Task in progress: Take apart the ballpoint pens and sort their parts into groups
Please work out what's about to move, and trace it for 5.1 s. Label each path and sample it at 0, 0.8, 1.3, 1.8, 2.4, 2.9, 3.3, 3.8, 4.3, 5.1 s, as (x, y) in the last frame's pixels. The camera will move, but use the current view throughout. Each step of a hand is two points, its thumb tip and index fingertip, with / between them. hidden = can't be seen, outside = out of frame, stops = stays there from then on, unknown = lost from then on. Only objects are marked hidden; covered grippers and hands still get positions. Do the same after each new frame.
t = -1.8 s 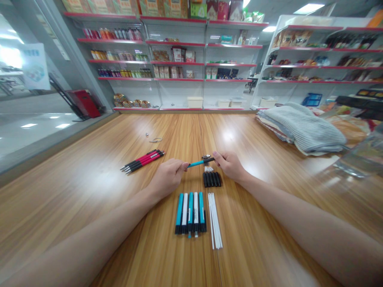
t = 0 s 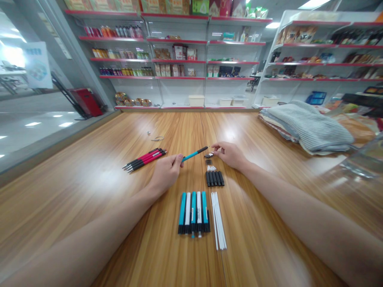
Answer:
teal pen barrel: (190, 156) (191, 156) (190, 156) (191, 157) (201, 167) (202, 164) stops
black pen grip: (202, 149) (203, 149) (202, 150) (203, 151) (212, 167) (214, 162) stops
left hand: (183, 156)/(182, 168) (182, 157)/(182, 168) (182, 157)/(181, 169) (184, 157)/(182, 169) (192, 166)/(191, 171) (193, 167)/(194, 169) (191, 165)/(191, 169) (190, 164)/(189, 173) stops
right hand: (215, 153)/(212, 147) (217, 153)/(210, 148) (217, 152)/(209, 148) (219, 152)/(213, 146) (215, 165)/(215, 169) (217, 160)/(214, 162) (215, 161)/(212, 163) (214, 164)/(210, 165) stops

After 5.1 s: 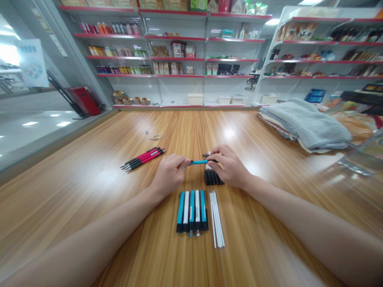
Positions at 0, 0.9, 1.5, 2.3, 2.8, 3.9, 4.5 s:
black pen grip: (212, 161) (212, 161) (207, 166) (209, 165) (211, 162) (220, 155) (222, 163)
left hand: (189, 161)/(186, 171) (188, 161)/(185, 171) (194, 171)/(197, 174) (200, 172)/(203, 163) (199, 172)/(191, 175) (196, 170)/(187, 176) (195, 170)/(186, 175)
right hand: (211, 164)/(208, 161) (210, 164)/(208, 161) (207, 169)/(204, 167) (210, 168)/(206, 166) (211, 167)/(207, 165) (223, 151)/(225, 153) (226, 160)/(228, 160)

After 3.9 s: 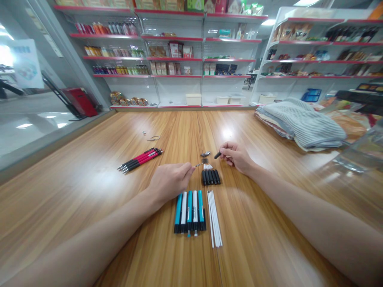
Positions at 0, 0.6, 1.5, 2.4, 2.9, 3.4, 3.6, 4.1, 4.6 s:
black pen grip: (218, 155) (220, 163) (222, 175) (222, 177) (222, 178) (227, 177) (229, 176) (233, 175) (223, 178)
small metal spring: (198, 165) (198, 166) (198, 166) (198, 165) (198, 166) (211, 163) (215, 163) (226, 161) (219, 162)
right hand: (221, 150)/(222, 152) (224, 159)/(226, 160) (227, 170)/(220, 169) (227, 174)/(220, 170) (229, 174)/(219, 169) (207, 174)/(202, 172) (208, 170)/(205, 171) (231, 166)/(232, 170) (224, 171)/(222, 170)

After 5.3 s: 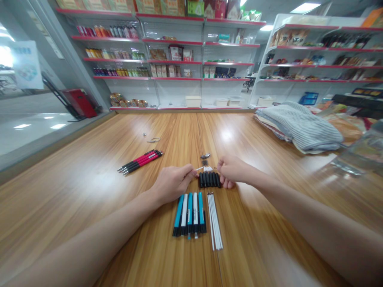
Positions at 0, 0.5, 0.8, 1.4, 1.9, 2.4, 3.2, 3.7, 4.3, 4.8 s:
white ink refill: (199, 168) (199, 168) (199, 168) (199, 167) (196, 165) (194, 164) (194, 164) (197, 172) (218, 174) (227, 212)
small metal spring: (216, 167) (216, 168) (215, 168) (215, 168) (216, 159) (210, 162) (209, 163) hidden hidden hidden
right hand: (221, 176)/(217, 174) (221, 177)/(217, 176) (221, 180)/(216, 181) (224, 178)/(217, 178) (220, 159)/(220, 161) (215, 163)/(213, 164) (215, 162)/(211, 164) (203, 174)/(200, 174) (222, 161)/(228, 165) (228, 195)/(232, 194)

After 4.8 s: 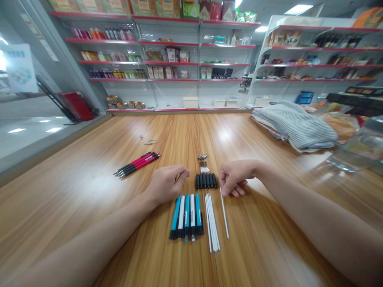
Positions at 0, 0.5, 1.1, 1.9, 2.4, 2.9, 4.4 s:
teal pen barrel: hidden hidden hidden hidden hidden (172, 167) (204, 162)
white ink refill: (224, 213) (218, 215) (218, 222) stops
left hand: (187, 174)/(185, 179) (187, 173)/(186, 179) (187, 174)/(186, 179) (188, 173)/(186, 179) (173, 163)/(176, 166) (164, 153)/(171, 160) (193, 168)/(197, 169)
right hand: (225, 196)/(230, 194) (216, 204)/(235, 204) (217, 209)/(234, 207) (214, 209)/(233, 208) (223, 171)/(236, 179) (221, 156)/(224, 164) (208, 162)/(208, 162)

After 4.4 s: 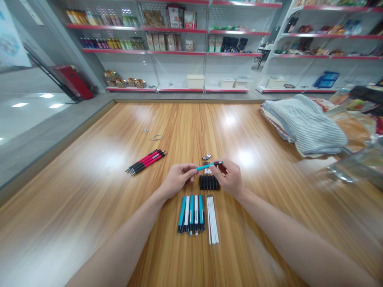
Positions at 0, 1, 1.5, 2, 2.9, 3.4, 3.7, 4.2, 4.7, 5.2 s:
teal pen barrel: (208, 166) (218, 159) (217, 160) (217, 160) (220, 164) stops
small white clicker piece: hidden (195, 186) (195, 180) (194, 175) (199, 173) (201, 171) stops
left hand: (198, 171)/(201, 170) (197, 168)/(200, 169) (196, 193)/(187, 189) (195, 177)/(194, 178) (198, 173)/(195, 174) (200, 171)/(199, 173) (201, 171)/(200, 173) (202, 172)/(202, 174) (199, 204)/(197, 178) (200, 247)/(211, 206)
right hand: (212, 167)/(212, 166) (223, 156)/(223, 162) (222, 157)/(223, 163) (222, 156)/(223, 163) (224, 159)/(227, 165) stops

